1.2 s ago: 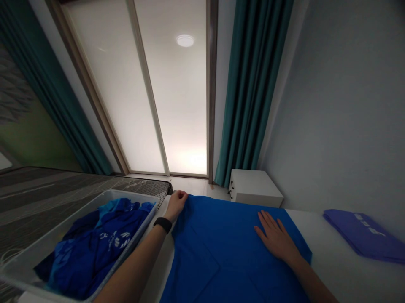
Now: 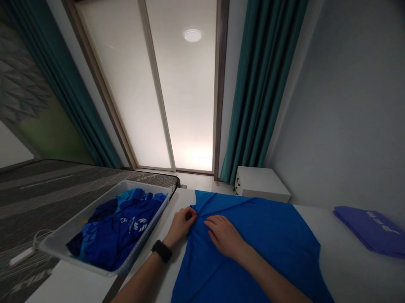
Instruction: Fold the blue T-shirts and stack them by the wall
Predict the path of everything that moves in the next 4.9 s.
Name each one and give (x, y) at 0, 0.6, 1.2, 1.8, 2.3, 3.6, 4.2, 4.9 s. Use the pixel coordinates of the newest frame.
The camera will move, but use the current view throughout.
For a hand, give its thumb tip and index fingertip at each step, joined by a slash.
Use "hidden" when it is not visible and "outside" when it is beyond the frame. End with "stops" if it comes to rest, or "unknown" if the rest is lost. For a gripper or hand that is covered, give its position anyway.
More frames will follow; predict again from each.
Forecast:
blue T-shirt: (250, 248) (250, 246) (250, 246) (246, 246) (236, 242) (231, 239) (230, 239) (235, 243)
left hand: (195, 216)/(196, 216) (194, 213)/(194, 214) (190, 215)/(195, 216) (218, 217)/(223, 216) (263, 211)/(265, 214) (282, 218)/(289, 214) (283, 221)/(285, 223) (275, 209)/(279, 211)
right hand: (210, 230)/(203, 226) (201, 215)/(199, 216) (207, 227)/(199, 226) (228, 229)/(220, 229) (270, 225)/(263, 227) (302, 229)/(301, 233) (291, 213)/(293, 219) (295, 240)/(297, 247)

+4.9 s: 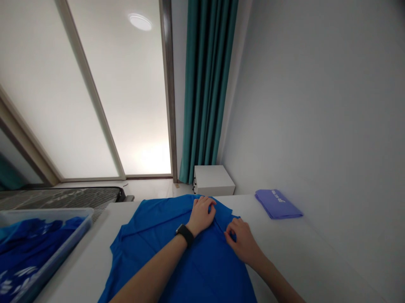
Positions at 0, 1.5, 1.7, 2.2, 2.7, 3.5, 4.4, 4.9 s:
blue T-shirt: (180, 251) (183, 249) (183, 250) (182, 253) (184, 251) (179, 257) (184, 235) (184, 241)
left hand: (211, 207)/(216, 207) (143, 205)/(139, 208) (143, 203)/(143, 205) (127, 236)/(128, 241) (140, 215)/(140, 216) (117, 196)/(120, 198) (124, 172)/(123, 175) (128, 182)/(125, 185)
right hand: (226, 231)/(228, 237) (212, 224)/(210, 225) (214, 224)/(211, 223) (214, 226)/(210, 225) (214, 224)/(209, 220) (240, 192)/(237, 191) (233, 173)/(234, 173) (231, 185)/(232, 185)

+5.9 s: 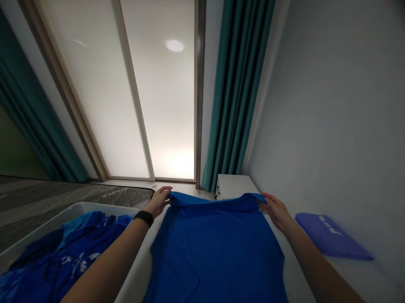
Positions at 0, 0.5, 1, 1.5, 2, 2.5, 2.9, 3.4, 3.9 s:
blue T-shirt: (217, 250) (217, 240) (216, 247) (218, 262) (213, 264) (215, 267) (216, 269) (213, 268) (216, 269)
left hand: (173, 190)/(172, 189) (169, 179)/(167, 178) (169, 188)/(169, 188) (161, 221)/(161, 220) (160, 225)/(160, 223) (161, 227)/(161, 225) (159, 229)/(160, 226) (159, 228)/(158, 225) (158, 228)/(157, 227)
right hand: (263, 198)/(261, 195) (258, 186)/(258, 183) (260, 196)/(259, 195) (273, 233)/(270, 230) (273, 237)/(267, 230) (276, 241)/(271, 235) (275, 243)/(271, 236) (277, 243)/(275, 245) (278, 243)/(276, 241)

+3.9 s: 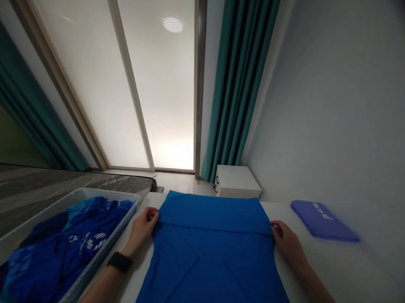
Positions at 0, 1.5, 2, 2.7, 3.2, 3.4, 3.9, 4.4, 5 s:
blue T-shirt: (214, 248) (212, 250) (212, 251) (212, 249) (216, 240) (218, 234) (217, 227) (217, 226) (217, 233)
right hand: (272, 226)/(270, 225) (271, 224)/(268, 220) (272, 226)/(269, 222) (266, 227)/(264, 225) (189, 209)/(183, 211) (177, 195)/(171, 197) (173, 192)/(170, 194) (170, 191)/(168, 190) (184, 211)/(184, 200)

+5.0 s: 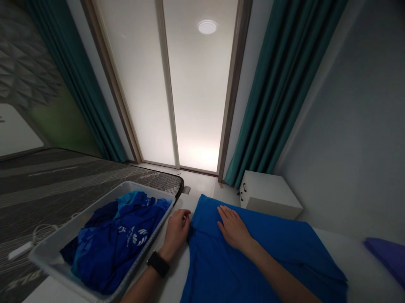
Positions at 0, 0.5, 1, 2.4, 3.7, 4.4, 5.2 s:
blue T-shirt: (259, 256) (256, 259) (256, 259) (255, 286) (255, 286) (255, 286) (263, 274)
left hand: (188, 217)/(192, 214) (205, 194)/(204, 196) (205, 190)/(204, 192) (224, 251)/(223, 229) (219, 256)/(218, 231) (196, 219)/(199, 214) (190, 221)/(192, 218)
right hand: (218, 220)/(217, 208) (240, 222)/(241, 210) (242, 223)/(243, 210) (273, 268)/(273, 243) (276, 281)/(275, 254) (262, 269)/(259, 246) (196, 227)/(195, 227)

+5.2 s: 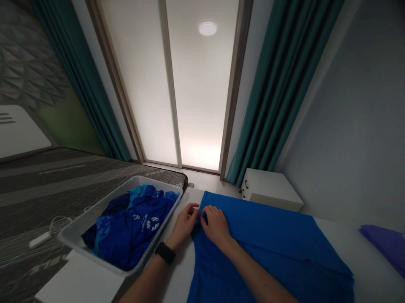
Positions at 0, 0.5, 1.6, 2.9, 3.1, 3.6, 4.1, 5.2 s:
blue T-shirt: (266, 252) (266, 248) (263, 242) (267, 244) (266, 245) (268, 247) (271, 252) (268, 250)
left hand: (198, 209)/(200, 207) (198, 207)/(200, 203) (207, 193)/(209, 193) (206, 190)/(207, 192) (205, 190)/(207, 192) (202, 191)/(205, 191) (194, 222)/(193, 225) (193, 224)/(192, 226)
right hand: (204, 215)/(203, 215) (229, 194)/(227, 198) (228, 177)/(222, 175) (204, 220)/(204, 220) (204, 219)/(203, 220) (204, 225)/(199, 223) (207, 224)/(200, 222) (202, 216)/(196, 215)

